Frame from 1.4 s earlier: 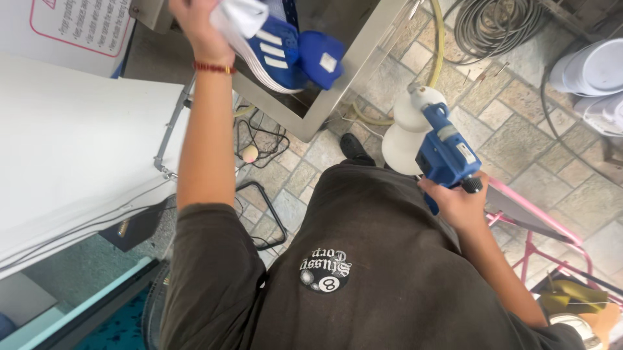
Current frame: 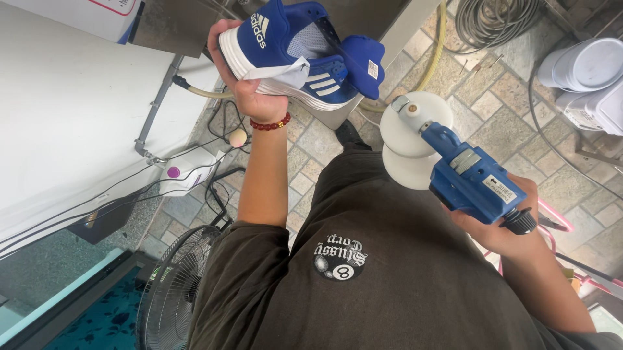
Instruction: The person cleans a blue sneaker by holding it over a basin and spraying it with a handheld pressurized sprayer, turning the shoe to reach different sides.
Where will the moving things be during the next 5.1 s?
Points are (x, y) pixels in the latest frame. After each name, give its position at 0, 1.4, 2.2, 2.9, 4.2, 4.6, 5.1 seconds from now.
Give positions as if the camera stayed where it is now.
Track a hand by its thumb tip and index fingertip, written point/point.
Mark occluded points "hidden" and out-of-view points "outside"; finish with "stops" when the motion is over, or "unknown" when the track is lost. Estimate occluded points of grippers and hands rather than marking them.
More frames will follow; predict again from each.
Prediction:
blue sneaker with white stripes: (297, 56) (297, 65) (276, 51) (264, 49) (261, 54) (265, 52) (308, 51)
blue spray gun with white bottle: (458, 170) (460, 163) (470, 163) (468, 158) (462, 147) (456, 147) (494, 135)
left hand: (252, 78)/(221, 22) (245, 91)/(216, 30) (217, 63)/outside (207, 56)/(185, 2) (201, 63)/(179, 7) (208, 61)/(185, 10) (270, 77)/(255, 57)
right hand: (455, 215)/(454, 195) (459, 209)/(461, 193) (467, 211)/(471, 196) (468, 207)/(471, 188) (461, 195)/(463, 181) (456, 195)/(459, 181) (477, 182)/(484, 156)

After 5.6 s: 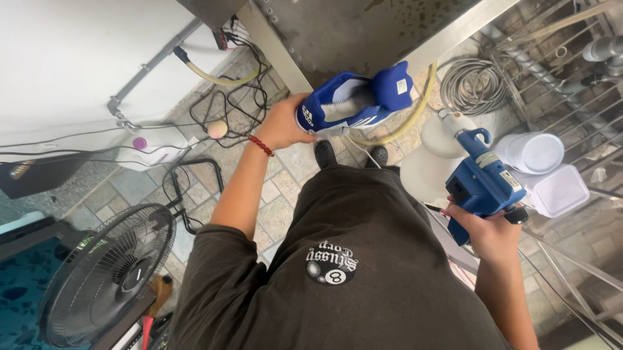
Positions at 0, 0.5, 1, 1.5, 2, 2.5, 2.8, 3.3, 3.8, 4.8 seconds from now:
blue sneaker with white stripes: (352, 101) (374, 61) (360, 41) (307, 8) outside outside outside (323, 20) (305, 22) (305, 30)
blue spray gun with white bottle: (474, 172) (538, 190) (501, 171) (459, 171) (490, 163) (475, 159) (479, 156) (463, 177) (465, 163) (469, 157)
left hand: (315, 139)/(312, 98) (300, 99)/(292, 67) (324, 93)/(288, 52) (291, 46)/(285, 18) (275, 17)/outside (308, 28)/outside (313, 56)/(277, 14) (319, 82)/(290, 44) (302, 78)/(268, 36) (298, 83)/(266, 39)
right hand: (451, 207)/(461, 187) (498, 216)/(515, 197) (477, 203)/(487, 183) (455, 211)/(459, 190) (474, 206)/(483, 195) (460, 203)/(469, 195) (458, 196)/(467, 183) (451, 214)/(456, 195) (447, 209)/(458, 189) (450, 209)/(461, 183)

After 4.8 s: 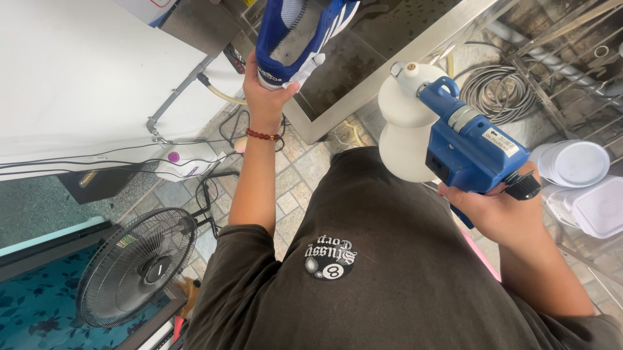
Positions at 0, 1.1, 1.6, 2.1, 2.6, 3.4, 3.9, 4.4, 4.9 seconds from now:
blue spray gun with white bottle: (459, 136) (456, 136) (455, 131) (447, 136) (449, 137) (444, 140) (462, 139) (469, 163) (440, 174)
left hand: (299, 82)/(267, 44) (298, 83)/(271, 43) (298, 86)/(275, 47) (295, 82)/(267, 36) (297, 80)/(267, 35) (298, 80)/(272, 35) (296, 78)/(265, 35) (298, 72)/(260, 30) (305, 74)/(267, 33)
right hand: (444, 190)/(453, 163) (446, 190)/(454, 173) (445, 188)/(452, 166) (445, 190)/(451, 173) (447, 191)/(454, 174) (440, 194)/(445, 178) (450, 186)/(459, 170) (455, 202)/(464, 183) (437, 221)/(446, 199)

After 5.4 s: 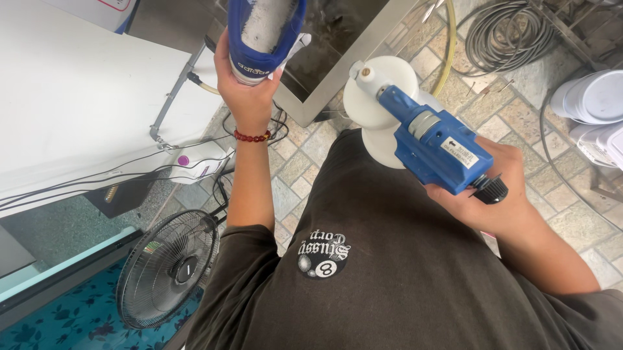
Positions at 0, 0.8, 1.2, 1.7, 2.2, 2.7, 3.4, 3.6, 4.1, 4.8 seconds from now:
blue sneaker with white stripes: (266, 29) (269, 24) (273, 24) (277, 24) (276, 24) (273, 26) (281, 20) (281, 19) (342, 24) (351, 70)
blue spray gun with white bottle: (425, 136) (425, 103) (417, 111) (418, 109) (420, 101) (424, 99) (435, 101) (453, 94) (496, 99) (500, 95)
left hand: (280, 62)/(230, 26) (281, 68)/(230, 28) (284, 67)/(235, 27) (284, 72)/(238, 30) (282, 72)/(235, 30) (277, 72)/(233, 29) (281, 75)/(239, 34) (287, 76)/(242, 35) (288, 80)/(295, 67) (335, 95)/(330, 85)
right hand: (432, 184)/(436, 158) (418, 158)/(423, 144) (419, 168)/(422, 155) (421, 166)/(423, 150) (424, 158)/(429, 146) (429, 160)/(435, 141) (436, 159)/(441, 130) (446, 155)/(451, 124) (482, 142)/(487, 113) (496, 130)/(498, 107)

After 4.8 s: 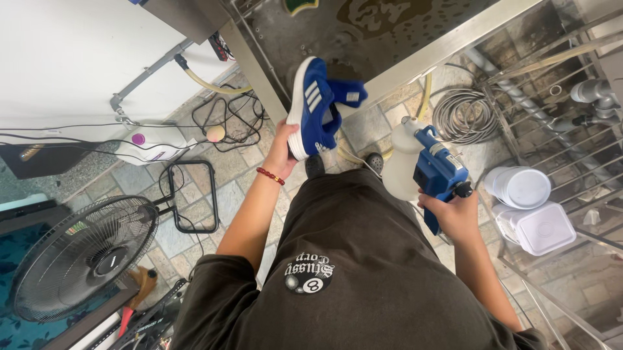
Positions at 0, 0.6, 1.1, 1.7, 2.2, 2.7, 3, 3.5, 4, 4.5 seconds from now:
blue sneaker with white stripes: (316, 107) (257, 43) (226, 26) (202, 3) outside outside outside outside outside outside
blue spray gun with white bottle: (432, 167) (401, 146) (371, 160) (348, 100) (349, 78) (339, 70) (344, 66) (343, 64) (351, 64) (350, 64)
left hand: (295, 126)/(295, 114) (223, 67)/(244, 46) (182, 14)/(209, 1) outside outside outside stops
right hand: (423, 196)/(429, 177) (395, 184)/(403, 174) (365, 201)/(372, 182) (345, 164)/(360, 154) (338, 143)/(350, 100) (338, 133)/(346, 102) (337, 131)/(346, 93) (339, 130)/(347, 102) (347, 129)/(354, 110) (347, 126)/(353, 103)

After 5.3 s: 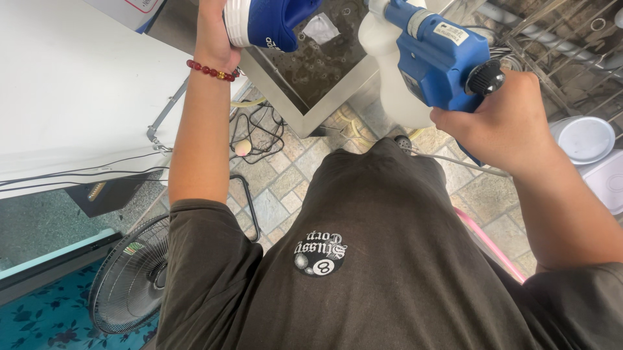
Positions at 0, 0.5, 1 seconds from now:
blue spray gun with white bottle: (431, 54) (441, 67) (448, 63)
right hand: (440, 117)/(457, 103) (446, 130)/(458, 109) (445, 129)/(450, 83)

